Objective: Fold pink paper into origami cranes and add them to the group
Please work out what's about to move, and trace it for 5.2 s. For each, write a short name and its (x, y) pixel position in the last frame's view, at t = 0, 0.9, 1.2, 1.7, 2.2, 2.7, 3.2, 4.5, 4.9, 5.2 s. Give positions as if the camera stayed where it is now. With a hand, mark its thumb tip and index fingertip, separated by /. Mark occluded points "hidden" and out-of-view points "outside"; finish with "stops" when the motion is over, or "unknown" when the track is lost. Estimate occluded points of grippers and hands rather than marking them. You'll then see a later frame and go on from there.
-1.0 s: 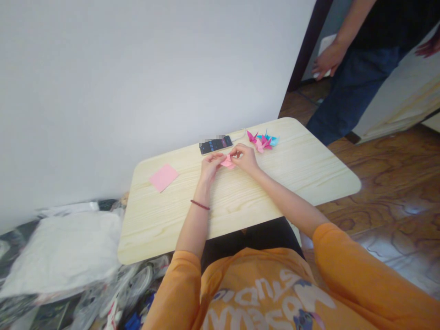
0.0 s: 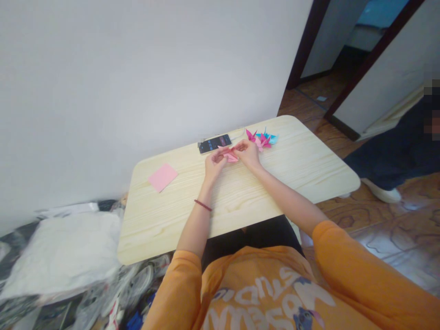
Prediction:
left hand: (231, 156)/(229, 149) (224, 151)/(221, 151) (224, 151)/(223, 151) (230, 157)/(225, 146) (225, 152)/(221, 150) (225, 152)/(220, 150) (226, 154)/(223, 151) (225, 154)/(220, 152) (226, 155)/(220, 152) (229, 158)/(223, 155)

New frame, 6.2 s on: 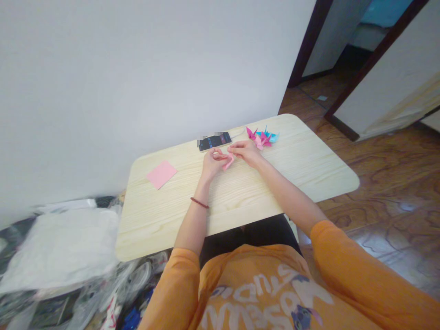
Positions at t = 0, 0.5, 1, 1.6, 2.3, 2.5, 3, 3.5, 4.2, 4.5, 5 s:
partly folded pink paper crane: (230, 159) (231, 160) (231, 161) (228, 161) (225, 160) (225, 160) (225, 164) (227, 165) (223, 158) (223, 156) (222, 153)
left hand: (232, 159)/(222, 155) (233, 160)/(221, 155) (232, 162)/(222, 155) (231, 160)/(219, 155) (229, 159)/(217, 155) (228, 160)/(216, 155) (228, 165)/(217, 157) (229, 166)/(219, 158) (226, 157)/(215, 154) (224, 155)/(214, 153) (224, 151)/(213, 153)
right hand: (227, 150)/(229, 150) (228, 152)/(230, 151) (229, 141)/(234, 150) (225, 151)/(230, 154) (225, 156)/(228, 157) (226, 158)/(228, 159) (227, 160)/(229, 162) (229, 154)/(231, 155) (224, 155)/(227, 157) (224, 155)/(227, 155) (221, 158)/(224, 161)

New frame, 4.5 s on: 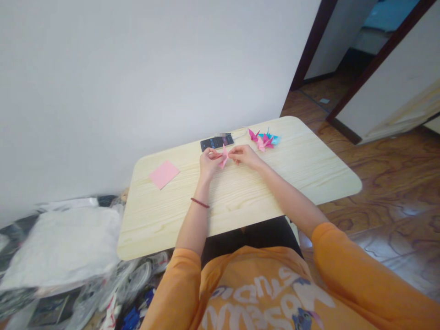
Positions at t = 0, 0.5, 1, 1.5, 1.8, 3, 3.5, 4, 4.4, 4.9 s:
partly folded pink paper crane: (225, 157) (224, 155) (224, 155) (223, 153) (223, 153) (220, 152) (219, 152) (213, 152) (224, 154) (222, 154)
left hand: (227, 156)/(216, 154) (227, 152)/(216, 154) (227, 153)/(217, 154) (225, 153)/(217, 155) (226, 153)/(218, 155) (221, 149)/(211, 155) (220, 148)/(210, 155) (212, 148)/(204, 155) (225, 151)/(216, 155) (223, 150)/(214, 156)
right hand: (226, 157)/(229, 156) (223, 159)/(226, 162) (223, 161)/(225, 163) (223, 163)/(224, 164) (223, 163)/(225, 165) (221, 162)/(225, 164) (221, 162)/(226, 163) (222, 161)/(226, 160) (225, 152)/(229, 154) (226, 158)/(229, 158)

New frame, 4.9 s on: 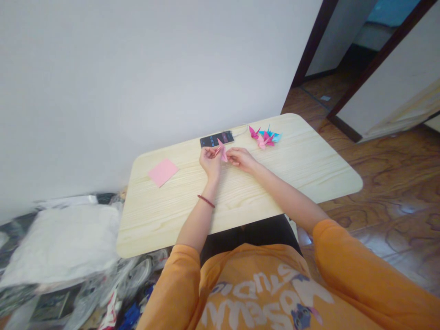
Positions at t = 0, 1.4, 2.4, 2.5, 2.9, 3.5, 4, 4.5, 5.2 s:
partly folded pink paper crane: (222, 151) (227, 159) (226, 151) stops
left hand: (223, 148)/(214, 153) (233, 157)/(222, 151) (229, 150)/(227, 148) stops
right hand: (226, 155)/(229, 156) (225, 155)/(224, 149) (228, 148)/(231, 148) (228, 147)/(231, 147) (231, 149)/(233, 151) (228, 147)/(229, 148) stops

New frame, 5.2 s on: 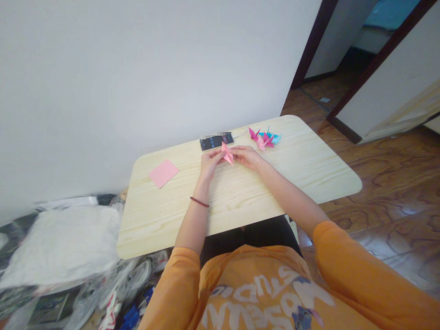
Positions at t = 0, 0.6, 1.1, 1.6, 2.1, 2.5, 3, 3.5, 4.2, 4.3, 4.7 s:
partly folded pink paper crane: (227, 153) (227, 154) (226, 153) (227, 154) (227, 155) (226, 154) (224, 152) (223, 152) (221, 150) (220, 151) (215, 149)
left hand: (228, 151)/(226, 150) (229, 151)/(228, 149) (227, 150)/(226, 149) (228, 151)/(227, 149) (229, 152)/(227, 150) (229, 154)/(226, 150) (225, 150)/(221, 148) (225, 150)/(221, 147) (221, 148)/(217, 146) (220, 148)/(216, 146) (214, 146)/(211, 145)
right hand: (227, 152)/(230, 150) (227, 152)/(231, 150) (227, 152)/(230, 149) (227, 154)/(232, 150) (227, 155)/(232, 151) (227, 155)/(231, 150) (225, 154)/(230, 151) (224, 158)/(229, 155) stops

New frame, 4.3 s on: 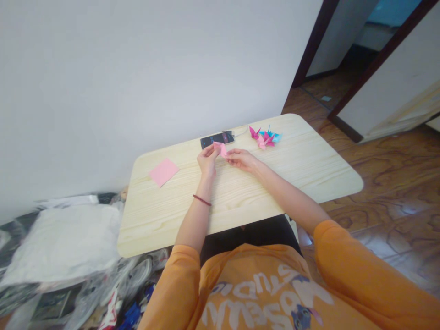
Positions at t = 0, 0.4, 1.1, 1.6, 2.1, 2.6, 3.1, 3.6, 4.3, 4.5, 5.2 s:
partly folded pink paper crane: (221, 149) (215, 148) (228, 158) (230, 162) (230, 161) (232, 161) (231, 160) (231, 156) (230, 153) (230, 153) (226, 154)
left hand: (221, 147)/(216, 145) (214, 144)/(211, 143) (230, 157)/(226, 152) (232, 161)/(230, 156) (237, 157)/(232, 160) (237, 158)/(233, 161) (237, 160)/(233, 159) (234, 156)/(231, 151) (233, 154)/(227, 147) (235, 155)/(229, 149) (232, 155)/(225, 148)
right hand: (224, 158)/(227, 154) (224, 160)/(228, 156) (227, 151)/(228, 150) (229, 154)/(230, 153) (227, 152)/(233, 153) (228, 150)/(235, 152) (228, 146)/(237, 151) (231, 145)/(237, 149) (229, 143)/(237, 149) (230, 142)/(238, 149) (227, 149)/(232, 150)

